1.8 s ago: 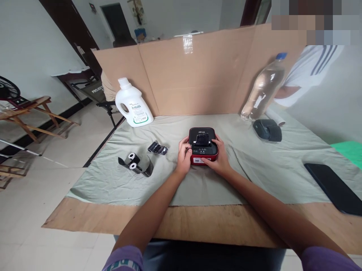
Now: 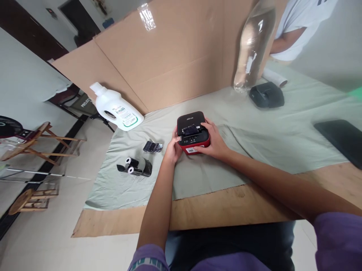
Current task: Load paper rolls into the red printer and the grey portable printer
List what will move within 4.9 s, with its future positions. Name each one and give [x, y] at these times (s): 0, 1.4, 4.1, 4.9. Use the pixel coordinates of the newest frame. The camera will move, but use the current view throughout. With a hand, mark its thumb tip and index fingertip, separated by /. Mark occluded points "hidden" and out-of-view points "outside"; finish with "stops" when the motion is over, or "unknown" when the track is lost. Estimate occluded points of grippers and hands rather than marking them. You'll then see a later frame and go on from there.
black paper roll with long tail: hidden [191, 123] [135, 143] [135, 143]
black paper roll with white core: [135, 171] [135, 171] [227, 107] [199, 124]
left hand: [181, 138]/[180, 126] [178, 135]/[179, 125] [178, 133]/[180, 127] [179, 146]/[182, 135]
right hand: [194, 149]/[199, 124] [193, 126]/[192, 123] [217, 138]/[200, 115] [193, 124]/[190, 125]

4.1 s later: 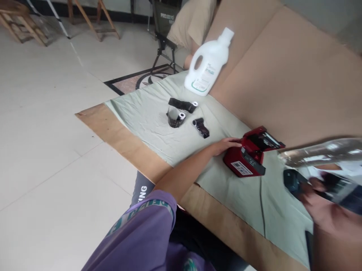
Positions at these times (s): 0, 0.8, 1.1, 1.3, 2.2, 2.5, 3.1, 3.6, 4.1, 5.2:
red and black printer: [247, 157] [255, 157] [258, 157] [258, 158] [260, 156] [257, 160] [255, 161] [255, 160] [254, 160] [251, 159]
black paper roll with white core: [331, 186] [250, 154] [249, 152] [251, 154] hidden hidden hidden hidden hidden hidden
left hand: [241, 145]/[241, 141] [238, 157]/[250, 153] [240, 156]/[248, 154] [241, 157]/[250, 153] [251, 169]/[257, 167] [251, 170]/[256, 169] [246, 153]/[249, 145] [246, 153]/[245, 150] [245, 148]/[243, 149] [238, 139]/[237, 137]
right hand: [293, 191]/[292, 163] [250, 150]/[244, 146] [254, 151]/[248, 145] [255, 151]/[247, 144] unknown

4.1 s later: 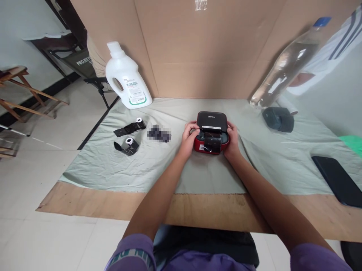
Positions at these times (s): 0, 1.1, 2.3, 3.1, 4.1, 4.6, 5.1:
black paper roll with long tail: [139, 123] [139, 123] [138, 124] [107, 145] stops
left hand: [198, 129]/[198, 129] [186, 126]/[187, 123] [141, 126]/[140, 117] [108, 144]/[107, 138] [106, 152]/[110, 133] [94, 147]/[103, 132] [193, 126]/[200, 133]
right hand: [228, 128]/[227, 123] [226, 131]/[228, 124] [225, 130]/[226, 124] [225, 130]/[225, 124] [225, 130]/[225, 125] [226, 131]/[225, 125] [210, 147]/[213, 129]

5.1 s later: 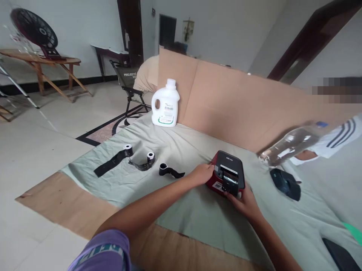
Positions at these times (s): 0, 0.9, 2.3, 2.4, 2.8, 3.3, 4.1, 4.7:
red and black printer: [226, 175] [161, 131] stops
grey portable printer: [286, 184] [286, 184] [227, 171] [225, 172] [221, 175] [221, 179] stops
left hand: [215, 164]/[218, 172] [152, 125]/[156, 129] [212, 236]/[224, 226] [212, 237]/[225, 226] [212, 238]/[224, 226] [215, 223]/[220, 216] [211, 173]/[214, 170] [211, 174]/[214, 172]

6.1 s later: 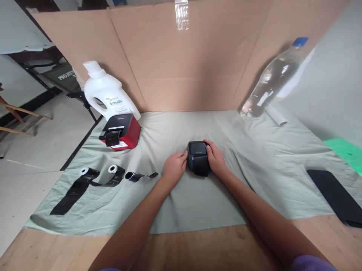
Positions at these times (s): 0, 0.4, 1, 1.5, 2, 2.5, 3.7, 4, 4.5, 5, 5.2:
thin black paper roll: [133, 177] [133, 177] [133, 177] [133, 177] [133, 177] [133, 177] [133, 177] [133, 177] [147, 167] [201, 145] [199, 145]
small black paper roll with white core: hidden hidden hidden hidden [199, 151] [199, 148] [110, 195] stops
left hand: [185, 158]/[189, 154] [185, 159]/[189, 154] [185, 159]/[189, 154] [184, 155]/[187, 144] [185, 157]/[188, 141] [195, 148]/[199, 144] [112, 201]/[107, 193] [101, 202]/[91, 192] [152, 167]/[152, 156] [204, 147]/[204, 140] [201, 147]/[200, 142]

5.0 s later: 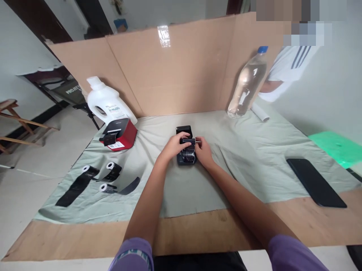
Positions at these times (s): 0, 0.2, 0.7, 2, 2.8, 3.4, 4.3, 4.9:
left hand: [190, 143]/[190, 137] [188, 143]/[187, 139] [185, 143]/[185, 139] [182, 155]/[188, 152] [175, 151]/[170, 137] [175, 152]/[171, 139] [174, 154]/[178, 145] [174, 155]/[179, 146]
right hand: [196, 144]/[195, 139] [196, 144]/[195, 140] [197, 144]/[194, 140] [189, 138]/[190, 129] [189, 143]/[189, 136] stops

